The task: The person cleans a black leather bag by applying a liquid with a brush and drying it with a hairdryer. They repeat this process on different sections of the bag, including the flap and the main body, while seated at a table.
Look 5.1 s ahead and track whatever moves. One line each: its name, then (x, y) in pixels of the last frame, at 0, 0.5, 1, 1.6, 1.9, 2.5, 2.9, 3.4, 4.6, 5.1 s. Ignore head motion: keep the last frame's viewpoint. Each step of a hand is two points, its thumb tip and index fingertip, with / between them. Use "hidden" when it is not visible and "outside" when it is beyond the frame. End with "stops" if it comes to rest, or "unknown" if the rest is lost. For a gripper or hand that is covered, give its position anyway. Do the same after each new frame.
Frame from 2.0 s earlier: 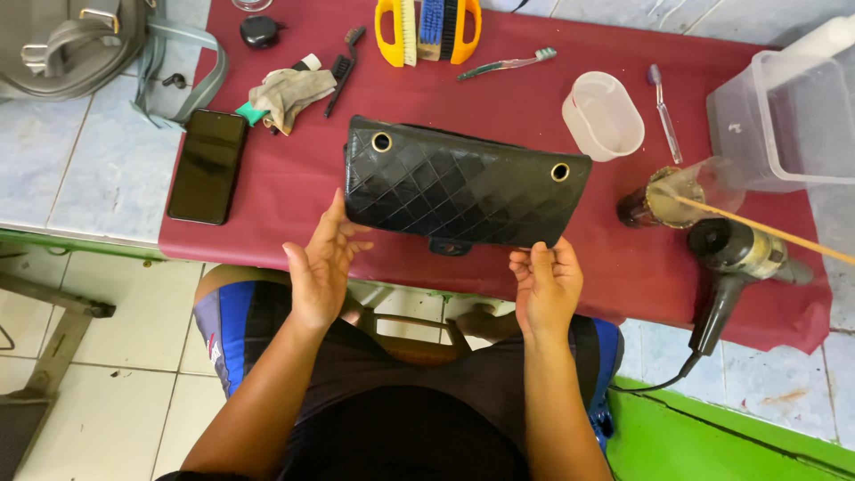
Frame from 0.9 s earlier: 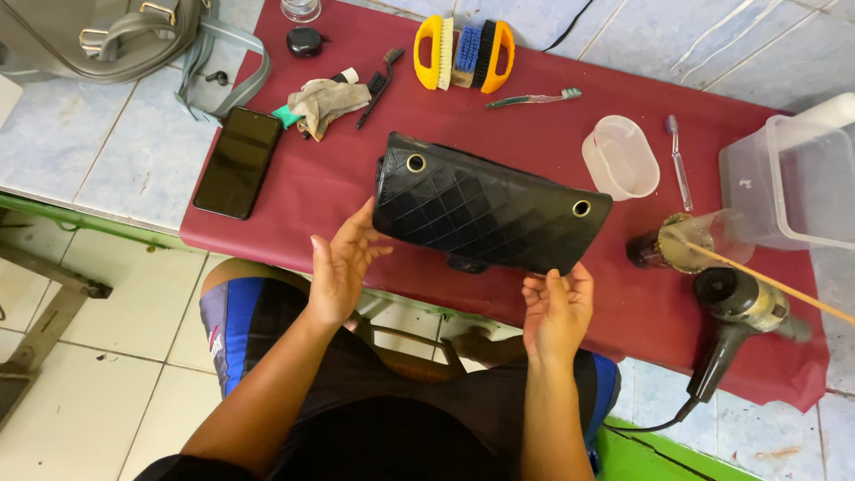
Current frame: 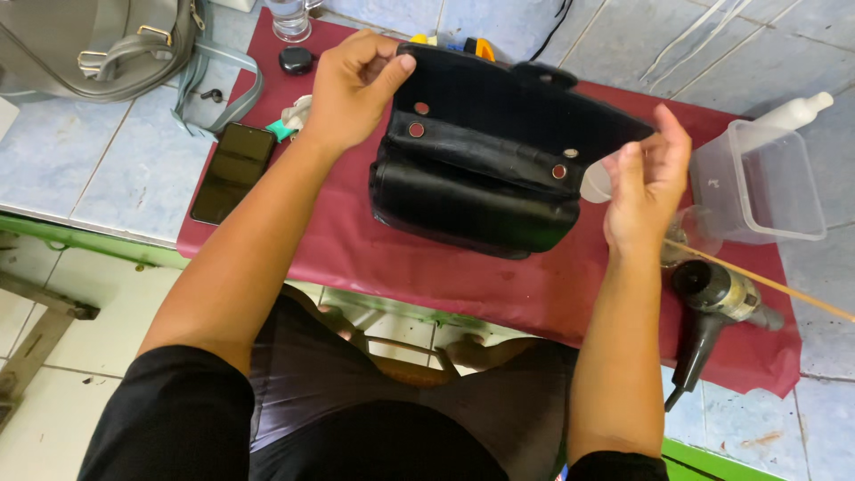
black leather bag: (492, 158) (488, 147) (489, 144) (486, 153) (493, 148) (500, 149) (500, 150) (489, 151) (471, 157) (467, 163)
long wooden paintbrush: (761, 281) (761, 281) (761, 281) (761, 281) (761, 281) (761, 281) (761, 281) (761, 281) (753, 307) (734, 313)
left hand: (413, 62)/(409, 76) (332, 162)/(350, 148) (391, 224)/(377, 178) (393, 226)/(377, 183) (336, 181)/(358, 161) (451, 55)/(439, 48) (454, 62)/(435, 47) (417, 63)/(422, 64) (392, 86)/(402, 76) (390, 93)/(396, 86)
right hand: (633, 150)/(663, 120) (590, 159)/(586, 153) (587, 147)/(572, 126) (584, 177)/(562, 152) (593, 165)/(566, 132) (598, 165)/(570, 134) (597, 166)/(565, 141) (578, 158)/(569, 159) (739, 297)/(737, 301) (730, 312)/(726, 318)

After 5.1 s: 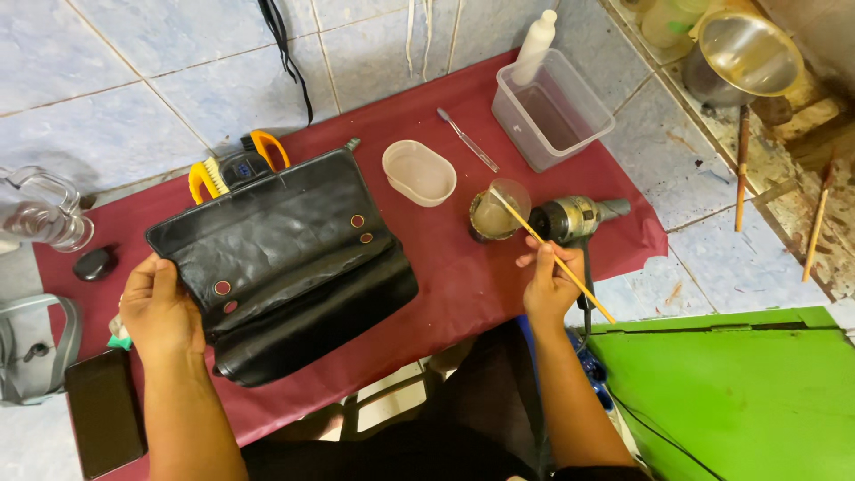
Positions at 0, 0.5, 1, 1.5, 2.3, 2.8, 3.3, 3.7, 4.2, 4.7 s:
long wooden paintbrush: (552, 255) (565, 266) (514, 255) (316, 266) (298, 264) (313, 271) (320, 262) (306, 272) (274, 275) (268, 280)
right hand: (551, 253)/(553, 259) (560, 265)/(564, 270) (474, 273)/(476, 273) (242, 307)/(239, 306) (225, 307)/(220, 307) (244, 307)/(238, 311) (256, 294)/(250, 297) (238, 307)/(231, 308) (206, 311)/(200, 313) (201, 315)/(198, 319)

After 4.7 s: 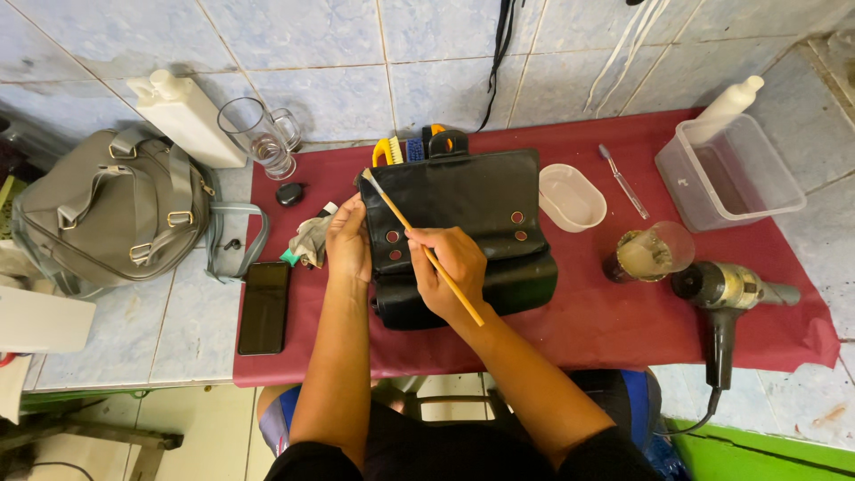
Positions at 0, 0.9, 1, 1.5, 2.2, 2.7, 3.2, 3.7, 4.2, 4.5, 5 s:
long wooden paintbrush: (423, 247) (458, 256) (473, 252) (435, 253) (473, 242) (457, 257) (474, 256) (433, 267) (425, 261) (418, 260) (441, 260)
right hand: (415, 243)/(411, 246) (453, 252)/(448, 257) (467, 245)/(463, 250) (428, 249)/(425, 253) (467, 236)/(464, 239) (449, 253)/(446, 258) (467, 250)/(465, 256) (422, 268)/(420, 269) (417, 261)/(414, 260) (411, 257)/(407, 259) (435, 255)/(428, 261)

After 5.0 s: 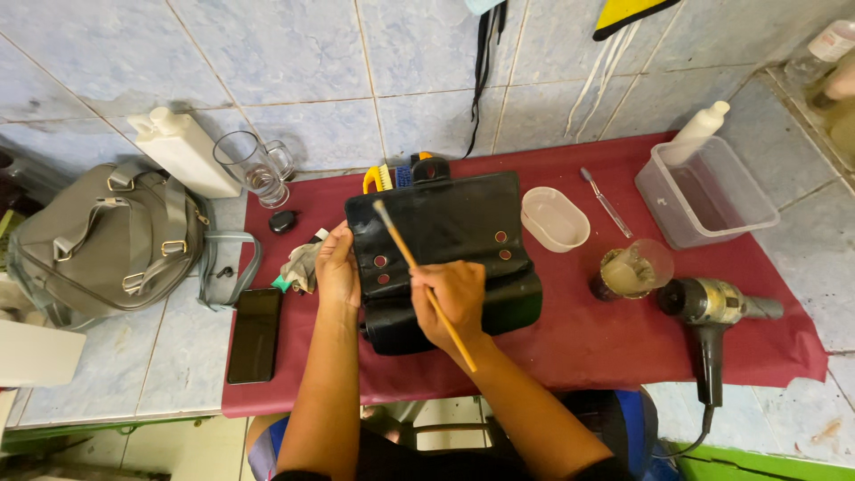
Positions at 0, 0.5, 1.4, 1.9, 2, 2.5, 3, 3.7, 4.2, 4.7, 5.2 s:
long wooden paintbrush: (426, 286) (450, 274) (465, 272) (456, 282) (444, 288) (409, 293) (444, 273) (781, 342) (695, 294) stops
left hand: (348, 232)/(354, 222) (350, 234)/(355, 223) (349, 234)/(354, 224) (349, 235)/(354, 225) (349, 235)/(355, 226) (351, 236)/(355, 226) (350, 236)/(355, 227) (352, 240)/(353, 242) (360, 238)/(369, 234) (349, 242)/(349, 232) (282, 331)/(219, 319)
right hand: (421, 281)/(414, 287) (446, 266)/(441, 269) (462, 264)/(458, 269) (449, 275)/(446, 282) (436, 283)/(433, 287) (399, 290)/(395, 292) (439, 268)/(437, 274) (763, 321)/(761, 325) (730, 333)/(745, 335) (510, 245)/(499, 235) (523, 247)/(513, 226)

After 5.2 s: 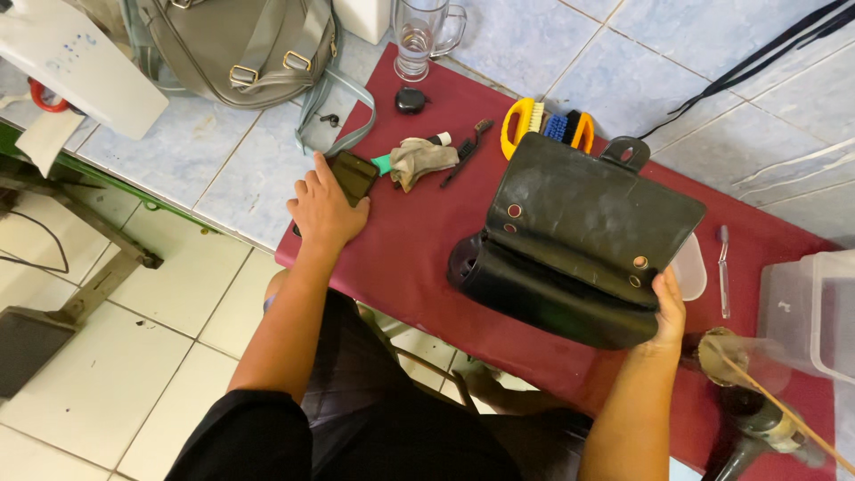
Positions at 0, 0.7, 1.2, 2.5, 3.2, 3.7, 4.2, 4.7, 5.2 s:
black leather bag: (577, 242) (591, 241) (581, 240) (586, 242) (577, 235) (588, 240) (595, 242) stops
worn black hairdryer: (761, 425) (761, 425) (761, 425) outside (655, 304) (639, 281) (564, 281) (547, 277) (557, 274)
left hand: (371, 212)/(318, 163) (533, 165)/(524, 132) (529, 149)/(542, 138) (520, 178)/(531, 148) (510, 211)/(516, 180) (505, 214)/(517, 184) stops
right hand: (660, 276)/(657, 248) (669, 278)/(666, 252) (681, 310)/(657, 279) outside (590, 331)/(590, 339) (580, 315)/(580, 327) (521, 324)/(521, 300) (499, 329)/(506, 303) (509, 321)/(528, 300)

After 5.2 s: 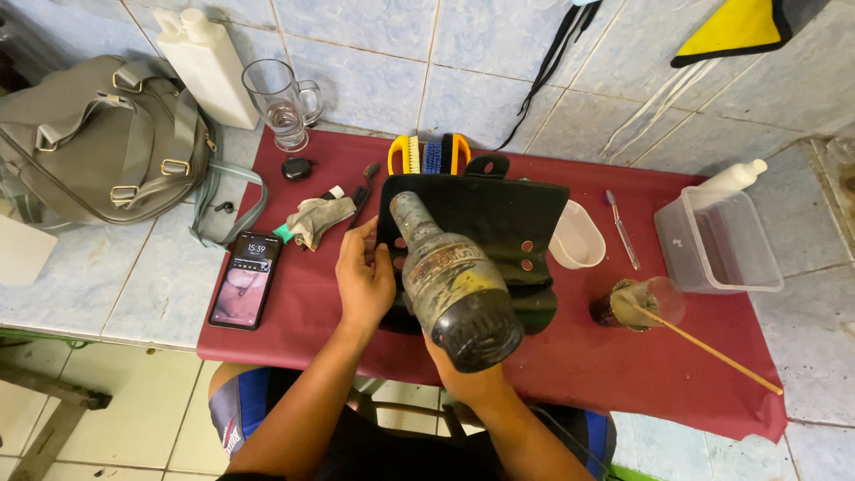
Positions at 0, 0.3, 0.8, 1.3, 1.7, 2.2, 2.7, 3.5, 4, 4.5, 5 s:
worn black hairdryer: (456, 287) (494, 281) (502, 270) (456, 263) (452, 274) (509, 273) (527, 276) (459, 276) (498, 271) (540, 275) (458, 275)
left hand: (379, 254)/(379, 224) (381, 252)/(370, 234) (385, 252)/(371, 239) (383, 252)/(368, 237) (382, 251)/(366, 237) (382, 248)/(367, 237) (382, 249)/(366, 239) (359, 256)/(364, 238) (353, 270)/(364, 242) stops
right hand: (431, 345)/(439, 320) (457, 325)/(462, 322) (467, 317)/(471, 332) (420, 314)/(438, 297) (417, 317)/(432, 302) (467, 310)/(478, 308) (486, 310)/(493, 307) (426, 329)/(431, 320) (457, 316)/(464, 300) (492, 315)/(492, 326) (424, 323)/(431, 315)

